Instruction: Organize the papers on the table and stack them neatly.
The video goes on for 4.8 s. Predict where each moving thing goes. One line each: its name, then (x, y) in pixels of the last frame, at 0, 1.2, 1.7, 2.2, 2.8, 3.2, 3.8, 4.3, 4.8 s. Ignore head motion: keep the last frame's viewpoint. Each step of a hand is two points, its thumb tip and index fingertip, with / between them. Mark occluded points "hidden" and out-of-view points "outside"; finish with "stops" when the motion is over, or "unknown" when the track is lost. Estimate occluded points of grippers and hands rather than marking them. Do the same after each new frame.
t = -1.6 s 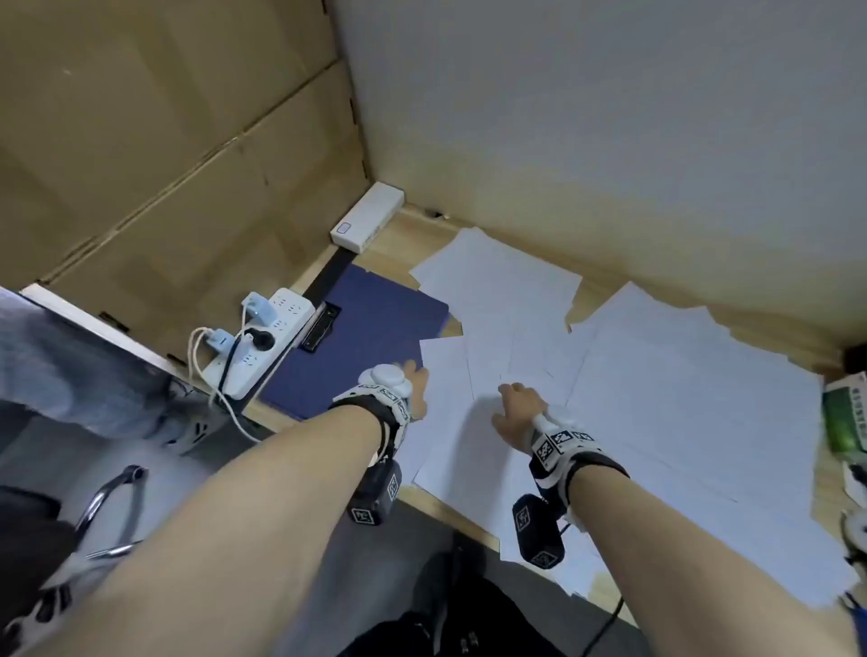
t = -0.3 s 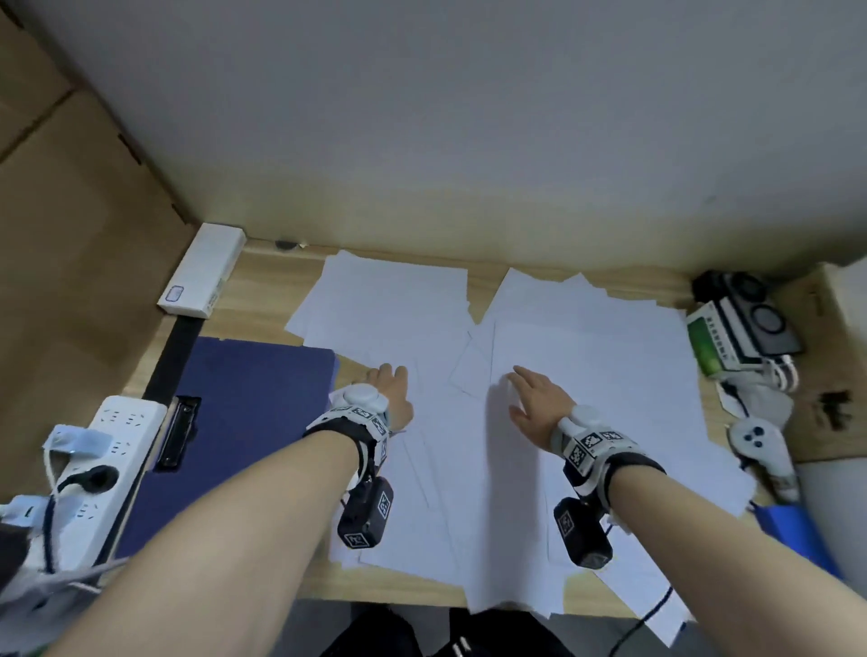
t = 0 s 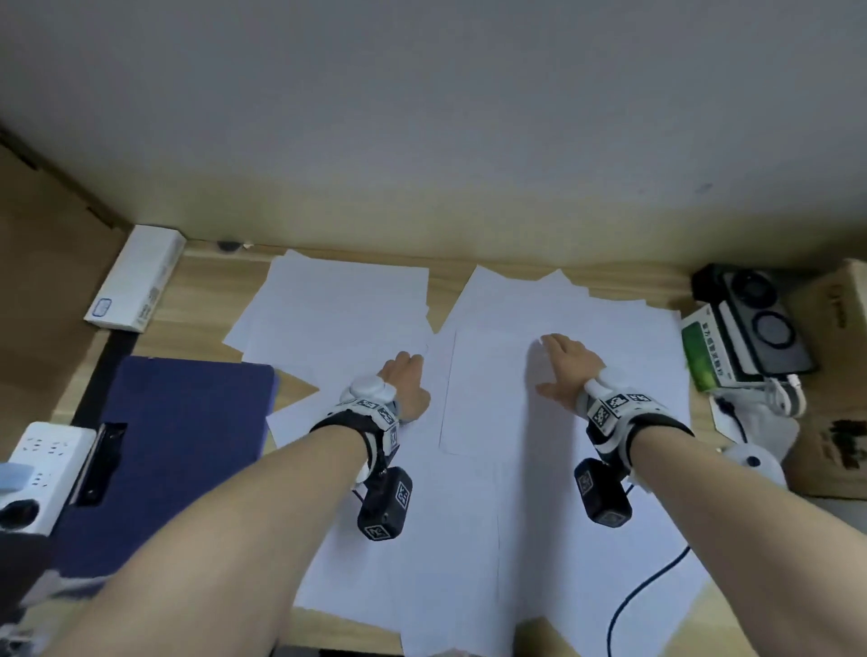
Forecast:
stack of white papers: (494, 379) (514, 389) (473, 396) (489, 393) (462, 430) (441, 445) (432, 444) (462, 249) (452, 376)
left hand: (416, 386)/(410, 376) (435, 336)/(424, 336) (363, 370)/(363, 373) (344, 378)/(344, 384) (384, 462)/(361, 443) (356, 464)/(347, 475) (380, 476)/(373, 470) (361, 329)/(360, 309) (395, 405)/(394, 378)
right hand: (539, 389)/(547, 339) (623, 449)/(641, 453) (589, 497)/(629, 508) (664, 461)/(687, 452) (538, 474)/(547, 467) (497, 460)/(505, 458) (456, 456)/(480, 441) (489, 322)/(507, 299) (483, 402)/(496, 374)

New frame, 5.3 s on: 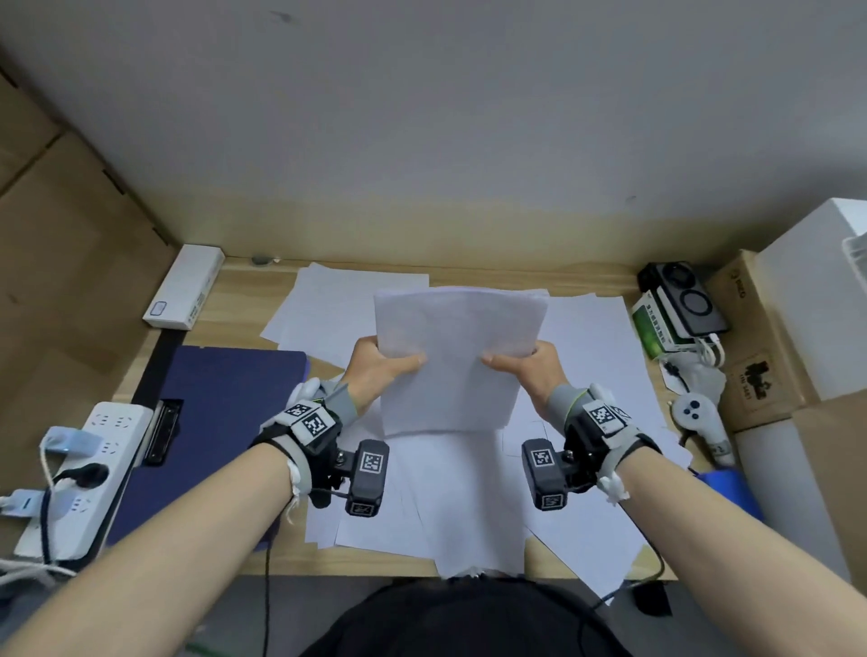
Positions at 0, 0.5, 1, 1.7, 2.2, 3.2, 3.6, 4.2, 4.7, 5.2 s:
stack of white papers: (455, 359) (472, 347) (461, 353) (463, 384) (478, 362) (470, 368) (471, 367) (456, 356) (464, 356) (448, 348)
left hand: (423, 362)/(418, 350) (441, 370)/(434, 359) (439, 366)/(412, 375) (432, 399)/(422, 406) (445, 376)/(446, 382) (443, 380)/(436, 385) (440, 381)/(434, 388) (426, 370)/(417, 377) (433, 371)/(425, 377) (414, 365)/(410, 372)
right hand: (483, 362)/(489, 350) (491, 362)/(497, 356) (579, 387)/(583, 382) (569, 385)/(588, 377) (630, 397)/(641, 394) (599, 395)/(624, 400) (628, 411)/(633, 411) (579, 386)/(622, 382) (612, 389)/(620, 385) (612, 379)/(618, 374)

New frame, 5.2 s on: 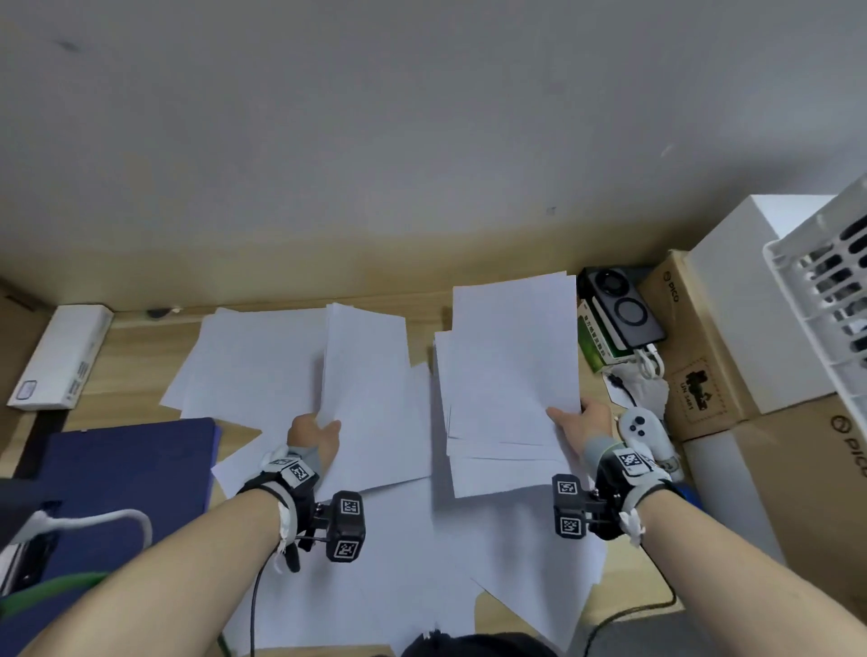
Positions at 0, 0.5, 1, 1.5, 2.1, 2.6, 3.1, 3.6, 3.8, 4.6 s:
stack of white papers: (374, 397) (423, 355) (376, 312) (361, 384) (389, 381) (396, 405) (385, 409) (368, 437) (347, 412) (377, 384)
left hand: (335, 423)/(333, 429) (367, 373)/(362, 384) (318, 381)/(310, 363) (318, 393)/(312, 371) (346, 399)/(343, 386) (371, 420)/(343, 429) (351, 428)/(349, 432) (334, 466)/(316, 465) (311, 441)/(308, 443) (305, 371)/(332, 381)
right hand: (551, 410)/(557, 402) (470, 383)/(471, 375) (419, 363)/(426, 341) (396, 376)/(406, 348) (419, 387)/(428, 379) (522, 428)/(546, 416) (541, 436)/(559, 430) (503, 416)/(510, 417) (506, 383)/(522, 383) (409, 369)/(421, 362)

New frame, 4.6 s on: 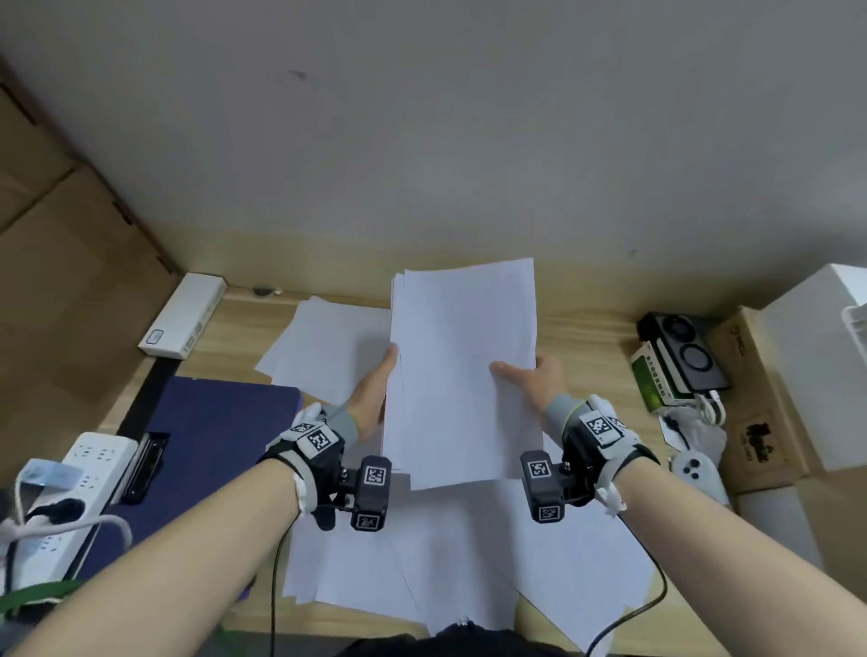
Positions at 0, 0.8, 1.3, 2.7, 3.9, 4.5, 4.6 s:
stack of white papers: (463, 375) (410, 404) (416, 412) (456, 518) (403, 453) (406, 536) (401, 537)
left hand: (407, 352)/(424, 366) (375, 411)/(374, 395) (378, 421)/(376, 413) (415, 538)/(408, 539) (371, 466)/(357, 467) (382, 537)/(360, 546) (381, 546)/(361, 549)
right hand: (494, 367)/(503, 364) (440, 407)/(451, 386) (438, 430)/(447, 418) (632, 578)/(634, 582) (688, 404)/(686, 417) (535, 475)/(544, 482) (522, 475)/(526, 483)

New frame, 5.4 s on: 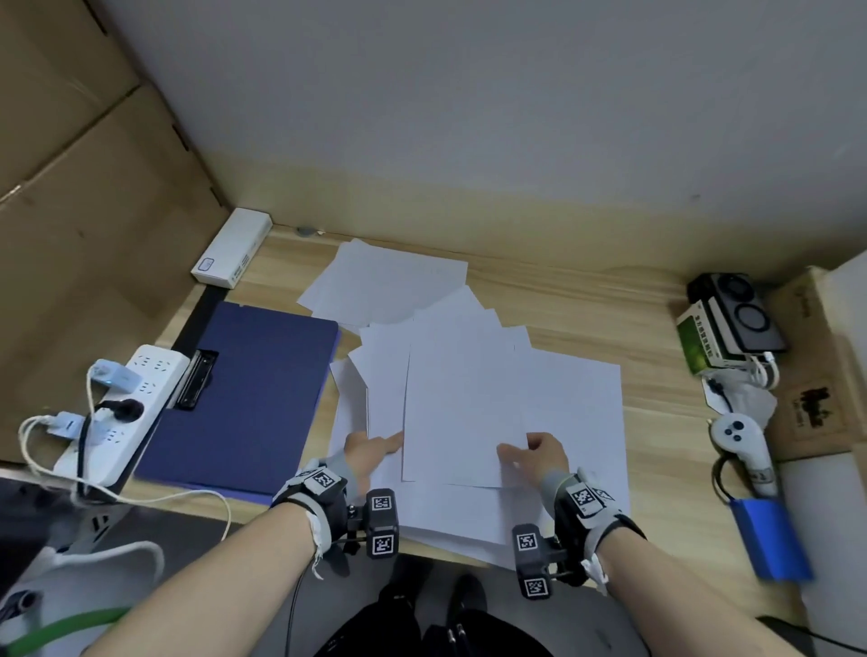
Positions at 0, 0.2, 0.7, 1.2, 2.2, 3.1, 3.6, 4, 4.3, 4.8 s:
stack of white papers: (450, 427) (449, 424) (427, 414) (423, 377) (434, 406) (439, 327) (448, 339) (449, 342) (452, 328) (453, 354)
left hand: (405, 438)/(378, 442) (405, 437)/(373, 437) (383, 422)/(341, 425) (385, 393)/(358, 399) (370, 416)/(351, 411) (401, 360)/(390, 352) (416, 339)/(407, 323) (415, 333)/(410, 313) (414, 317)/(409, 300) (419, 366)/(416, 348)
right hand: (499, 448)/(518, 446) (501, 443)/(526, 454) (523, 418)/(538, 420) (491, 397)/(503, 400) (513, 413)/(527, 411) (476, 354)/(484, 352) (478, 345)/(489, 323) (481, 345)/(492, 327) (487, 325)/(498, 312) (474, 378)/(486, 359)

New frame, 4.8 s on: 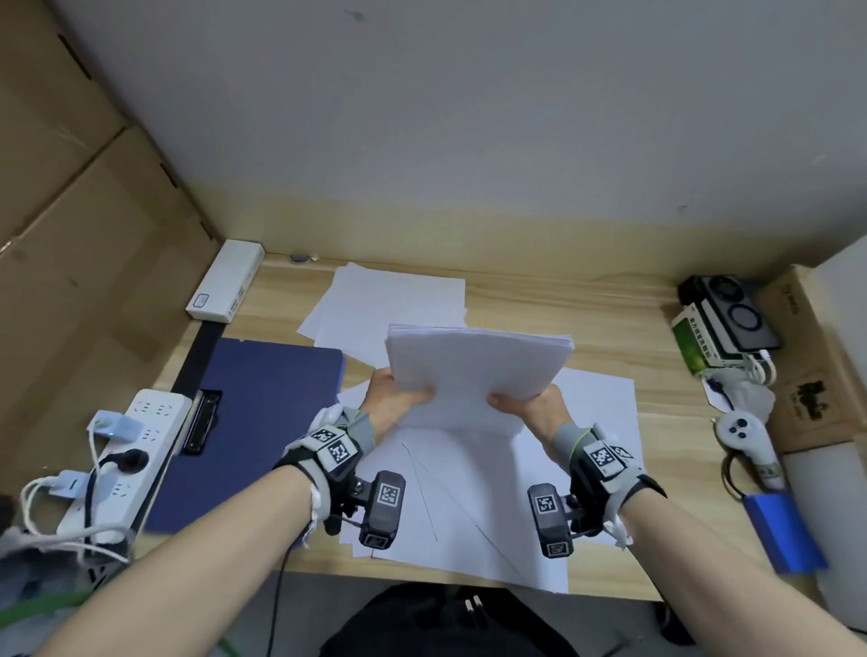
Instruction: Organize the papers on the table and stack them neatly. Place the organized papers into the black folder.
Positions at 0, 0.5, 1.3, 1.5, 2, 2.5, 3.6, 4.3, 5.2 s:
stack of white papers: (467, 378) (462, 376) (404, 439) (411, 451) (437, 321) (444, 352) (419, 432) (328, 406) (316, 416)
dark folder with clip: (251, 431) (251, 431) (243, 428) (243, 429) (252, 420) (252, 420) (256, 428) (201, 439) (170, 418)
left hand: (435, 393)/(430, 375) (426, 401)/(419, 385) (321, 459)/(303, 404) (317, 453)/(311, 403) (378, 333)/(383, 316) (400, 353)/(404, 340) (325, 467)/(314, 414) (179, 408)/(197, 345) (198, 412)/(178, 424)
right hand: (490, 400)/(500, 380) (481, 390)/(486, 380) (417, 450)/(435, 454) (423, 462)/(441, 467) (451, 353)/(462, 338) (466, 356)/(477, 348) (436, 439)/(450, 445) (347, 408)/(367, 407) (327, 416)/(353, 419)

